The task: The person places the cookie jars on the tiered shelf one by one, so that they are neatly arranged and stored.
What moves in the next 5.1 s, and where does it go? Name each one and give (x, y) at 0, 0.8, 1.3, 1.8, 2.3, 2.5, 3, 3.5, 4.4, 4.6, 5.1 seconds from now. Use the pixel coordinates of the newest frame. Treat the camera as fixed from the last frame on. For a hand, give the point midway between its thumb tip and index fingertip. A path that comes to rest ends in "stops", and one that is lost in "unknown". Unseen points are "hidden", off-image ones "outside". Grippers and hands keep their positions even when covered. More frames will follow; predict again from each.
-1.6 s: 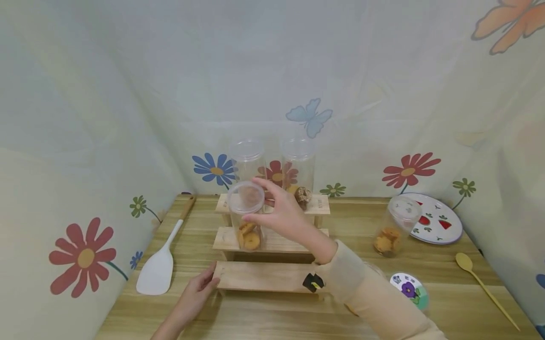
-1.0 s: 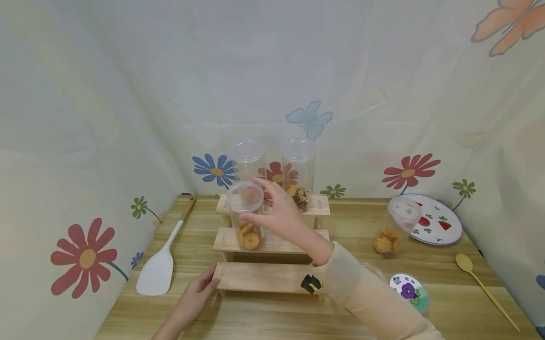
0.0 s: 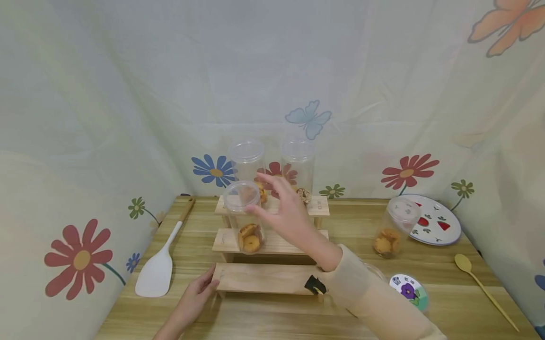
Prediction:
right hand: (247, 191) (283, 200) (313, 207) (353, 207) (388, 206) (397, 206) (400, 210) (396, 209) (397, 210) (396, 210) (391, 209)

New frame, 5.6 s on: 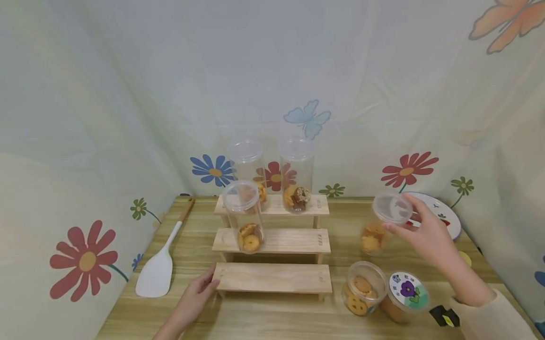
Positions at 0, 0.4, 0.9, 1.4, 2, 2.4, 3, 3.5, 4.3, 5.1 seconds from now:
tall clear cookie jar: (382, 224) (379, 221) (372, 218) (356, 222) (335, 222) (322, 221) (305, 219) (300, 217) stops
right hand: (383, 208) (381, 207) (374, 206) (358, 210) (337, 207) (323, 206) (305, 204) (298, 199) (296, 195) (314, 208)

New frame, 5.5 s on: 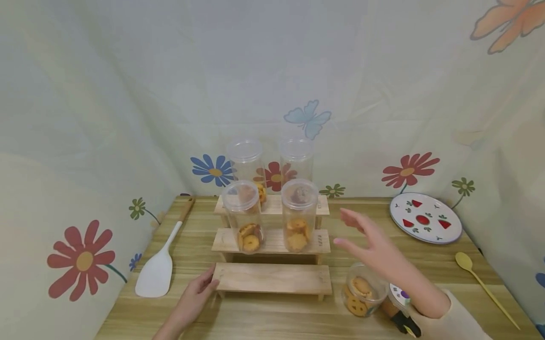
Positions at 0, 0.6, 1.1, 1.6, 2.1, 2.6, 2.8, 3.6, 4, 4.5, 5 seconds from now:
short clear cookie jar: (364, 289) (364, 289) (364, 289) (363, 289) (365, 289) (365, 288) (365, 283) (367, 268) (366, 265) (357, 269) (339, 272)
right hand: (331, 222) (347, 249) (352, 262) (356, 275) (360, 278) (359, 278) (359, 274) (363, 254) (363, 252) (354, 258) (336, 263)

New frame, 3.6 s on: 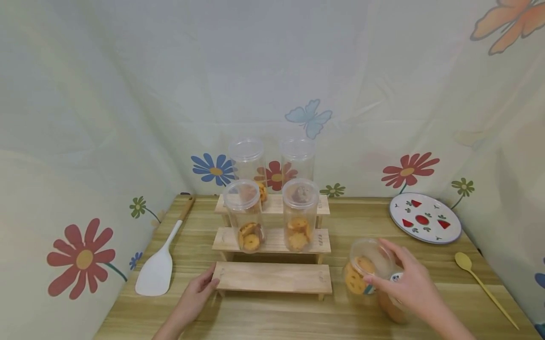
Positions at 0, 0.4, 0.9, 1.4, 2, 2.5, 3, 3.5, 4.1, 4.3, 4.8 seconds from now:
short clear cookie jar: (368, 267) (367, 264) (358, 268) (339, 272) (312, 272) (285, 277) (264, 278) (252, 276) stops
right hand: (364, 253) (363, 251) (354, 257) (336, 263) (309, 264) (283, 269) (262, 269) (250, 268) (246, 263) stops

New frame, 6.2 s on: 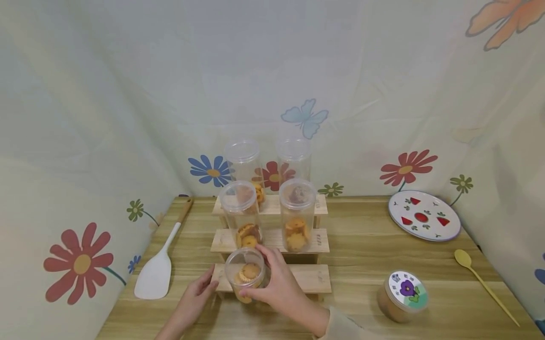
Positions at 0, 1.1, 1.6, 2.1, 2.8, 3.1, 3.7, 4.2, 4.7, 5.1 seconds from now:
right hand: (244, 263) (267, 278) (304, 265) (340, 253) (385, 255) (391, 265) (398, 278) (396, 284) (396, 284) (390, 279)

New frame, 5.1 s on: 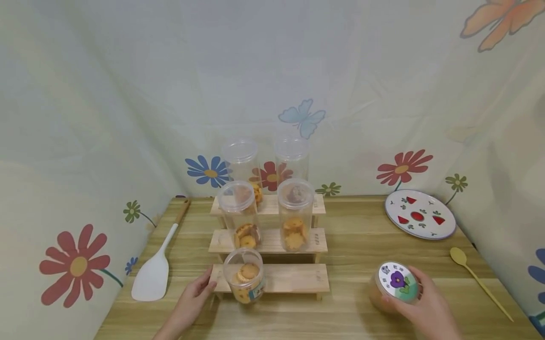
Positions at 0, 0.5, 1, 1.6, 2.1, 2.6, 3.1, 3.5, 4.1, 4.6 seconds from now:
short jar with purple flower lid: (394, 287) (376, 280) (357, 279) (336, 278) (320, 277) (306, 278) (301, 275) (299, 274) stops
right hand: (388, 277) (368, 271) (348, 272) (327, 272) (311, 271) (297, 273) (292, 270) (291, 268) stops

